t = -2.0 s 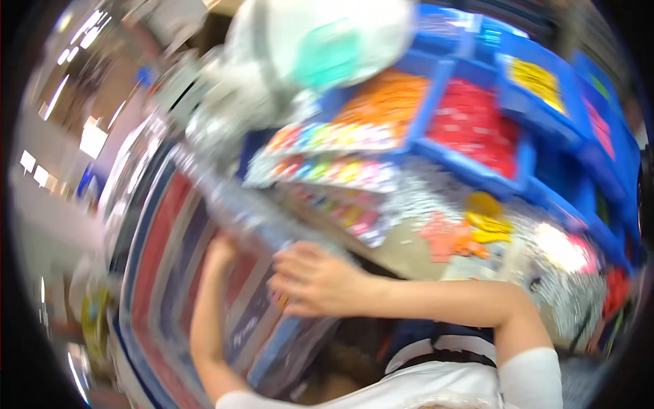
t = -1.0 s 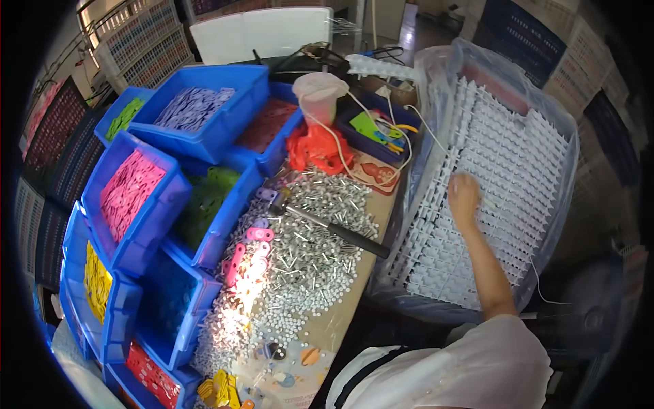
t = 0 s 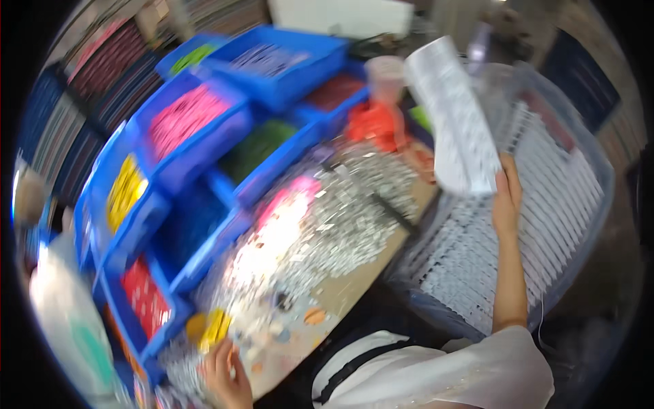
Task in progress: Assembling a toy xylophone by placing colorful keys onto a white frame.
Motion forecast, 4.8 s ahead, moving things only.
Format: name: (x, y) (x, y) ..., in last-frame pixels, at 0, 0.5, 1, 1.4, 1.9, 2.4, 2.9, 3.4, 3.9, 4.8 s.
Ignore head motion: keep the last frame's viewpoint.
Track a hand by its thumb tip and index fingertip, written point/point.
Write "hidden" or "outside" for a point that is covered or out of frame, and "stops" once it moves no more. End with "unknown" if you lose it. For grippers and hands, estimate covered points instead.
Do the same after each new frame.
white plastic xylophone frame: (453, 120) (287, 304) (292, 327) (303, 320) (303, 320) (303, 320) (303, 320) (300, 318) (315, 367) (311, 382)
left hand: (234, 356)/(230, 344) (243, 344)/(238, 331) (275, 329)/(254, 311) (290, 290)/(285, 274) (283, 244)/(278, 239) (253, 348)/(244, 335) (268, 348)/(256, 336) (278, 351)/(273, 334) (303, 270)/(293, 252) (374, 287)/(373, 279)
right hand: (496, 171)/(489, 160) (326, 367)/(307, 357) (330, 314)/(316, 306) (323, 246)/(321, 245) (320, 252)/(320, 247) (308, 330)/(298, 328) (292, 330)/(278, 329) (306, 337)/(277, 321) (334, 365)/(297, 352) (317, 380)/(294, 373)

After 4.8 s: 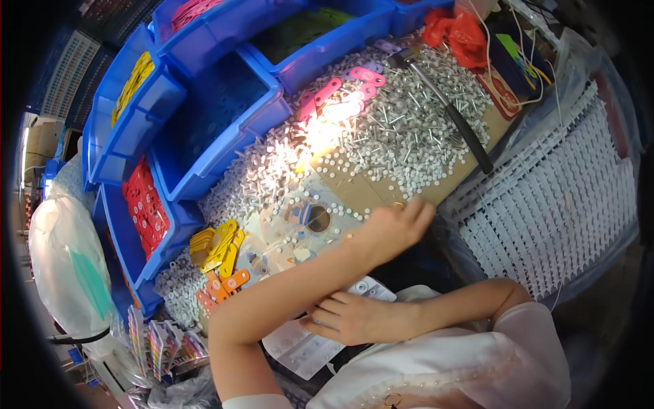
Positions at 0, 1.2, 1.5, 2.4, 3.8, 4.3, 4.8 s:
white plastic xylophone frame: (325, 329) (327, 332) (326, 335) (321, 342) (330, 255) stops
left hand: (414, 220)/(416, 210) (360, 189)/(365, 166) (397, 241)/(412, 223) (319, 267)/(303, 218) (303, 167)/(305, 149) (315, 150)/(317, 127) (250, 240)/(248, 230)
right hand: (333, 328)/(308, 318) (338, 332)/(308, 324) (336, 338)/(305, 332) (335, 343)/(300, 339) (348, 135)/(349, 127) (335, 121)/(334, 113) (334, 115)/(328, 107)

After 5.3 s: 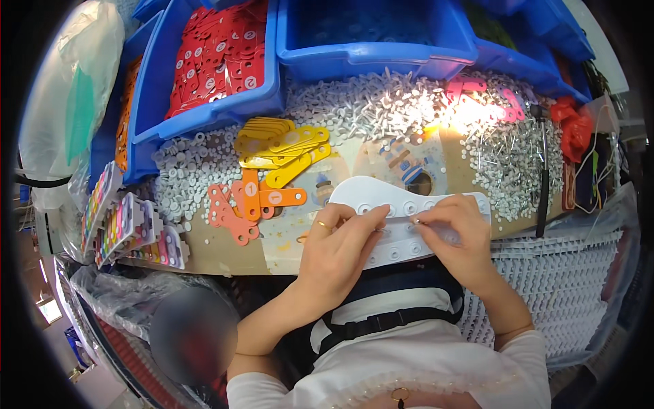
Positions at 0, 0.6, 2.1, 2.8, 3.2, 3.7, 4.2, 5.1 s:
small silver metal pin: hidden hidden hidden (417, 176) (430, 171) (441, 194) (443, 201) (426, 215)
left hand: (375, 238)/(386, 208) (391, 231)/(404, 207) (386, 216)/(389, 200) (408, 187)/(413, 170) (418, 180)/(419, 160) (426, 206)/(431, 184) (421, 218)/(433, 201) (412, 237)/(419, 225)
right hand: (424, 226)/(423, 216) (472, 158)/(475, 153) (448, 228)/(445, 223) (462, 145)/(465, 139) (463, 149)/(468, 141) (470, 177)/(465, 179) (448, 198)/(446, 192) (427, 228)/(431, 214)

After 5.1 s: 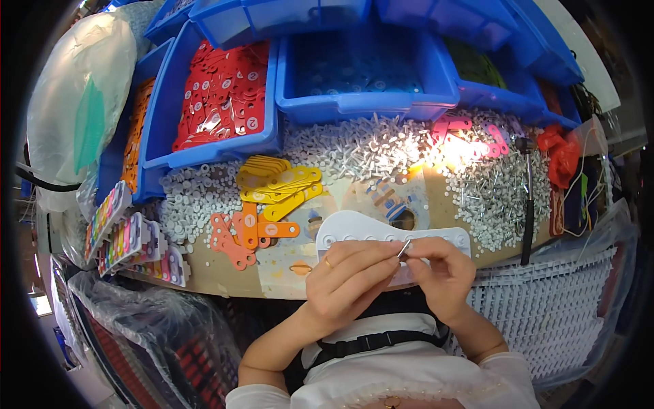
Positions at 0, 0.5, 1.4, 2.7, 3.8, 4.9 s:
left hand: (391, 268)/(395, 258) (388, 265)/(389, 256) (390, 263)/(394, 245) (410, 226)/(417, 216) (432, 263)/(457, 245) (429, 275)/(460, 251)
right hand: (406, 261)/(408, 248) (409, 246)/(406, 236) (426, 254)/(425, 241) (461, 183)/(465, 175) (456, 257)/(463, 252) (467, 243)/(466, 236)

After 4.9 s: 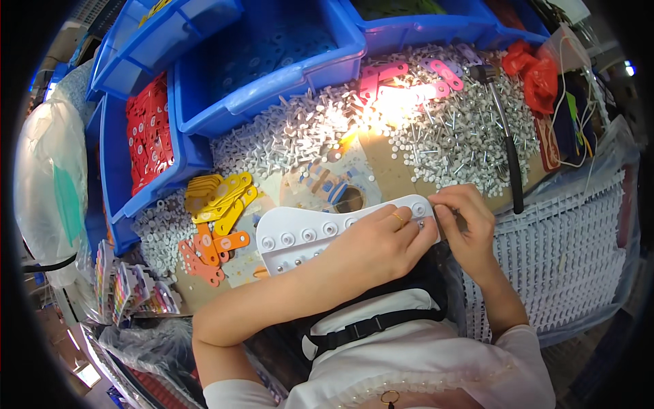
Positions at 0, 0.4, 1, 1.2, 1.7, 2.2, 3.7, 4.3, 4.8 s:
white plastic xylophone frame: (345, 242) (335, 246) (330, 244) stops
left hand: (398, 253)/(428, 219) (262, 250)/(255, 236) (252, 253)/(239, 242) (242, 251)/(233, 241) (197, 201)/(195, 187) (176, 219)/(171, 215) (279, 248)/(270, 234) (281, 263)/(276, 249) (285, 262)/(282, 248)
right hand: (438, 206)/(435, 198) (399, 261)/(386, 218) (332, 215)/(312, 191) (299, 157)/(288, 150) (240, 214)/(212, 208) (211, 203)/(203, 195) (300, 234)/(296, 226) (312, 246)/(297, 233) (320, 248)/(301, 241)

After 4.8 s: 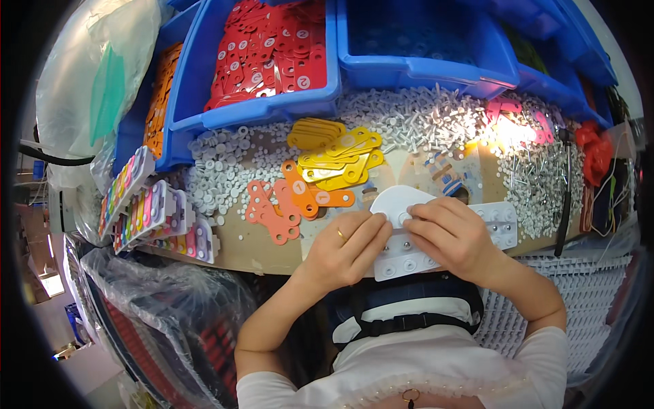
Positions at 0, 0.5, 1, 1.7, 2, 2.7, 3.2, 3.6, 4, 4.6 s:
left hand: (374, 239)/(385, 224) (373, 235)/(378, 217) (370, 243)/(380, 228) (376, 245)/(381, 230) (374, 240)/(375, 226) (370, 225)/(370, 219) (382, 233)/(379, 216) (348, 248)/(341, 221) (246, 194)/(242, 186) (263, 195)/(255, 190)
right hand: (416, 235)/(409, 222) (417, 236)/(409, 223) (421, 251)/(404, 235) (408, 239)/(401, 223) (411, 236)/(404, 228) (411, 226)/(411, 219) (412, 233)/(403, 223) (423, 221)/(410, 207) (294, 212)/(265, 201) (284, 153)/(266, 150)

